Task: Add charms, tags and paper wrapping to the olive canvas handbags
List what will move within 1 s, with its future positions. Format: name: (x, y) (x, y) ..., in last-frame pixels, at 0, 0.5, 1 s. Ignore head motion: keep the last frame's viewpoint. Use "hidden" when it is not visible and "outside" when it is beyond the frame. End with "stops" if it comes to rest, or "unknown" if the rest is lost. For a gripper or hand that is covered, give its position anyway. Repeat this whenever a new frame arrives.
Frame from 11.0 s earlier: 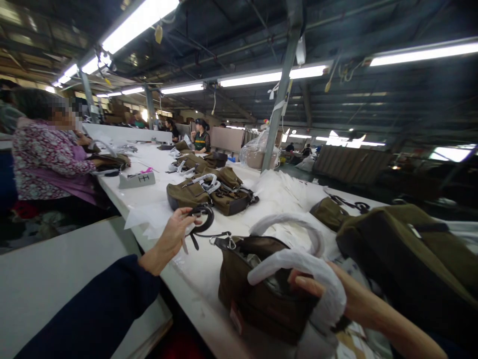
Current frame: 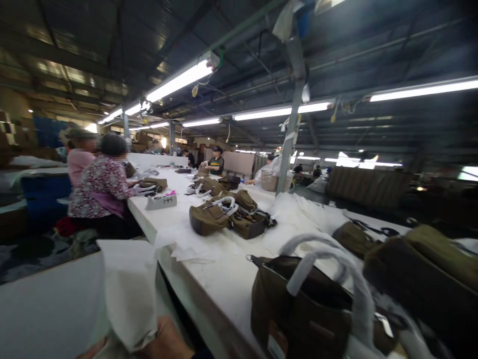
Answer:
sheet of stuffing paper: hidden (160, 317) (178, 304)

